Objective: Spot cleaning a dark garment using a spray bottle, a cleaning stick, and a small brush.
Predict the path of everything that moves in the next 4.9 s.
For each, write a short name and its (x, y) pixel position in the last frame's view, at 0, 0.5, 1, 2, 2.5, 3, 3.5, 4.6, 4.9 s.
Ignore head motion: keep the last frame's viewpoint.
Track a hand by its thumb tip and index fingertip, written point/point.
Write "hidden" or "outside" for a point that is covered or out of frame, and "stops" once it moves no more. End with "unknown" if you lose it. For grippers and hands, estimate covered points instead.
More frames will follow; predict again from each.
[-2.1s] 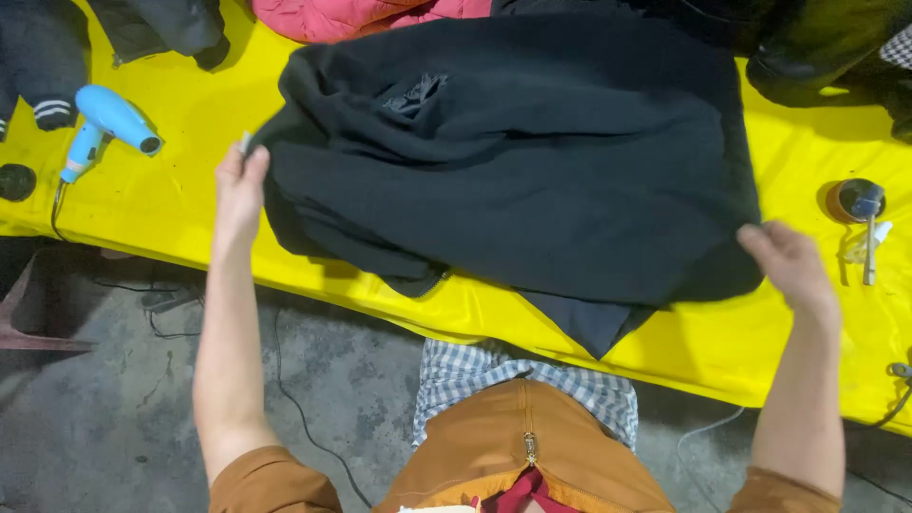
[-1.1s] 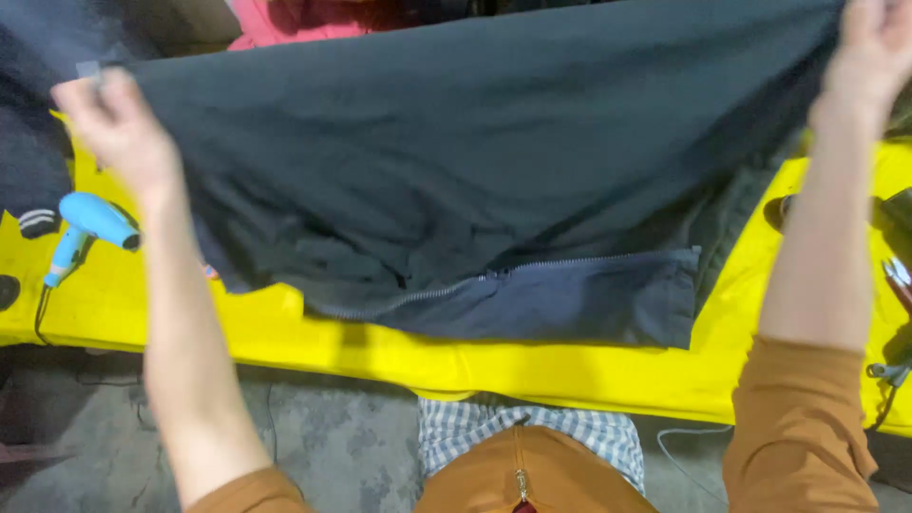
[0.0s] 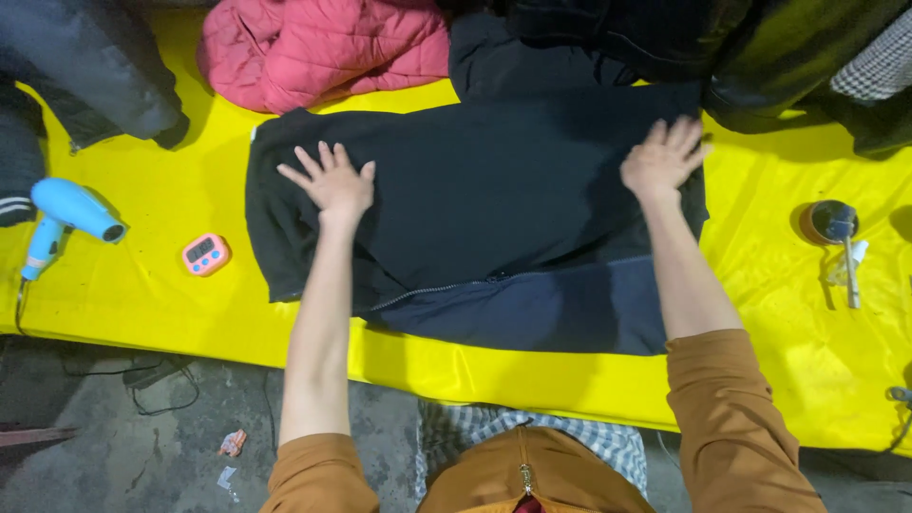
left hand: (377, 154)/(340, 138) (424, 132)/(407, 112) (377, 118)/(345, 102) (477, 198)/(470, 165) (458, 207)/(434, 174) (430, 190)/(430, 184) (411, 190)/(403, 193) (533, 207)/(517, 165) (532, 212)/(515, 163)
right hand: (620, 139)/(642, 123) (527, 132)/(531, 102) (604, 106)/(623, 82) (488, 204)/(490, 169) (630, 192)/(652, 167) (683, 208)/(703, 208) (699, 210)/(708, 211) (599, 194)/(616, 160) (607, 184)/(629, 151)

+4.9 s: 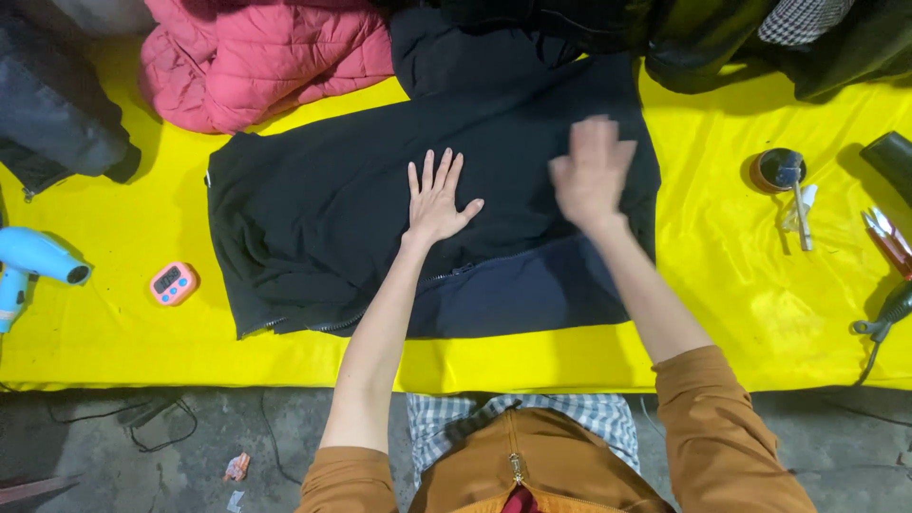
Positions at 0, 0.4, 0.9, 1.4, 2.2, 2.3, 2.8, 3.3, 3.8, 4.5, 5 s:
left hand: (485, 201)/(462, 154) (486, 206)/(461, 155) (490, 209)/(460, 155) (489, 213)/(458, 156) (484, 203)/(453, 145) (484, 203)/(453, 148) (482, 197)/(452, 141) (486, 203)/(449, 143) (443, 213)/(416, 170) (425, 184)/(408, 154) (201, 190)/(153, 150)
right hand: (557, 163)/(574, 128) (599, 129)/(628, 105) (601, 160)/(625, 129) (535, 176)/(540, 139) (539, 88)/(558, 62) (474, 122)/(478, 94) (572, 96)/(597, 65) (585, 140)/(602, 114) (473, 193)/(475, 156) stops

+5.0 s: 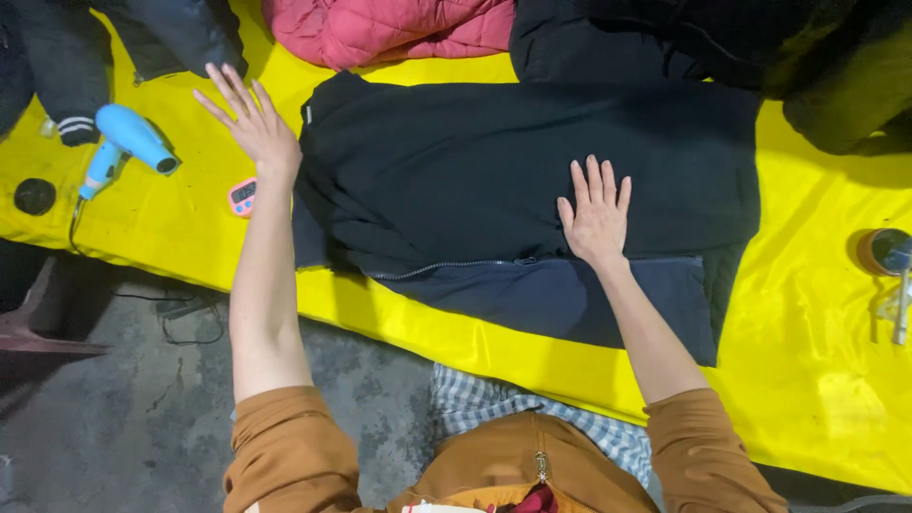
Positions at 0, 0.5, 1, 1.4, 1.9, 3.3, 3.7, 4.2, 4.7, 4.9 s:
left hand: (292, 123)/(261, 73) (359, 120)/(354, 78) (345, 101)/(334, 57) (454, 200)/(451, 160) (446, 196)/(430, 158) (447, 215)/(421, 172) (468, 212)/(450, 169) (499, 221)/(486, 181) (415, 291)/(404, 234) (370, 282)/(374, 256)
right hand: (559, 199)/(574, 161) (561, 199)/(575, 162) (560, 196)/(575, 158) (559, 196)/(573, 160) (559, 195)/(573, 160) (568, 193)/(579, 159) (545, 196)/(557, 163) (685, 222)/(707, 191) (659, 288)/(671, 252) (658, 306)/(668, 271)

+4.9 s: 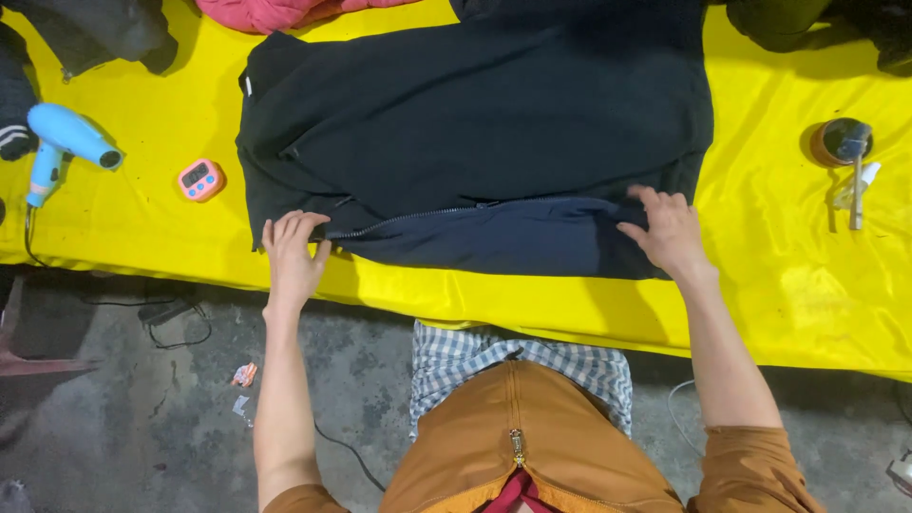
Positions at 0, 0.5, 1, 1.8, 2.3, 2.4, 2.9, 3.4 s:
black zip-up jacket: (477, 143) (482, 136) (464, 65) (466, 132) stops
left hand: (331, 246)/(331, 218) (200, 121)/(203, 111) (178, 9)/(189, 15) (431, 138)/(420, 107) (383, 143)/(366, 120) (379, 145)/(363, 121) (379, 144)/(365, 123) (299, 252)/(278, 210)
right hand: (621, 231)/(627, 195) (791, 135)/(773, 123) outside (447, 168)/(446, 120) (429, 156)/(425, 116) (400, 199)/(385, 159) (492, 164)/(488, 119) (714, 182)/(748, 161)

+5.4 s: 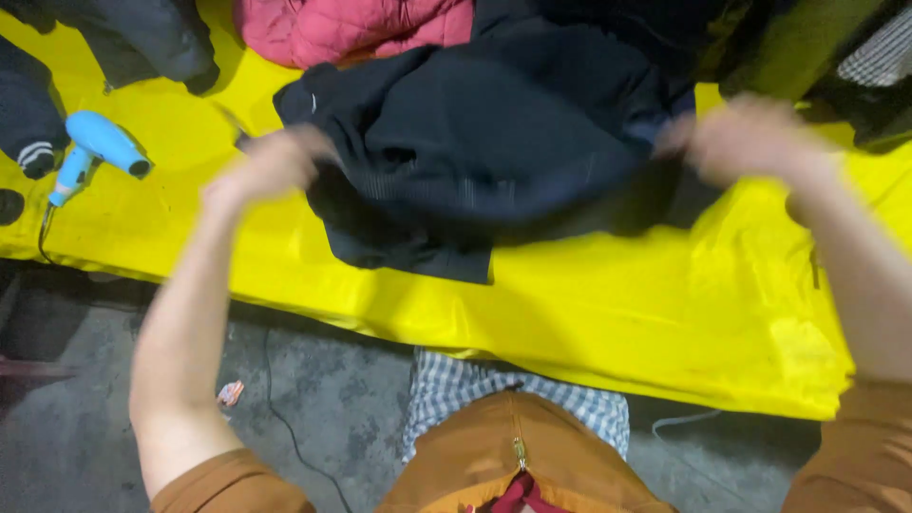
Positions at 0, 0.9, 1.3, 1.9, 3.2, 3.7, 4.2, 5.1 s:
black zip-up jacket: (487, 150) (459, 121) (487, 199) (495, 219) (502, 185) (507, 111) (467, 105) (498, 227)
left hand: (298, 167)/(331, 157) (82, 42)/(104, 27) (345, 309)/(350, 302) (371, 195)/(381, 184) (324, 206)/(334, 207) (302, 166)/(323, 161) unknown

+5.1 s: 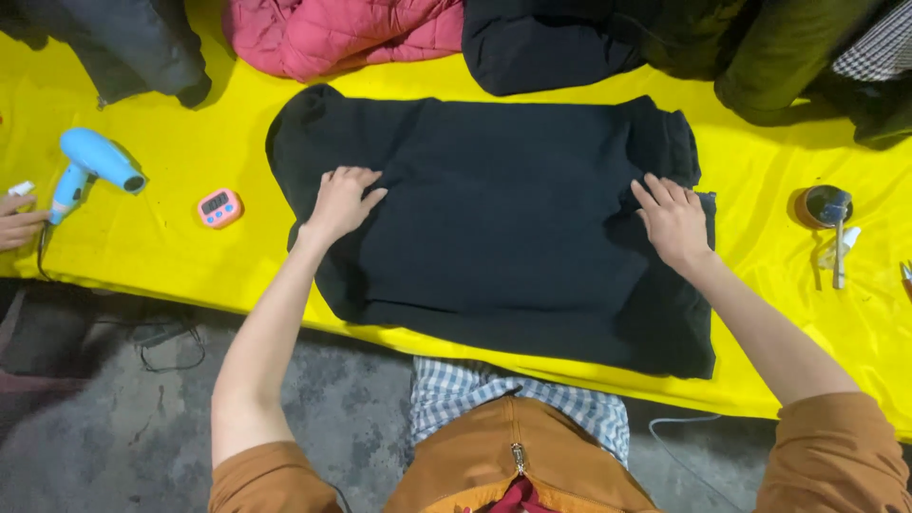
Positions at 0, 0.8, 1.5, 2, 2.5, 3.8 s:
black zip-up jacket: (499, 225) (508, 221) (499, 221) (486, 152) (451, 113) (503, 214)
left hand: (382, 190)/(380, 172) (392, 175)/(389, 160) (371, 183)/(371, 173) (330, 209)/(336, 219) (112, 11)/outside (361, 176)/(367, 158)
right hand: (634, 209)/(634, 182) (757, 166)/(755, 154) (702, 227)/(686, 211) (721, 224)/(664, 193) (889, 39)/(878, 5) (648, 214)/(655, 193)

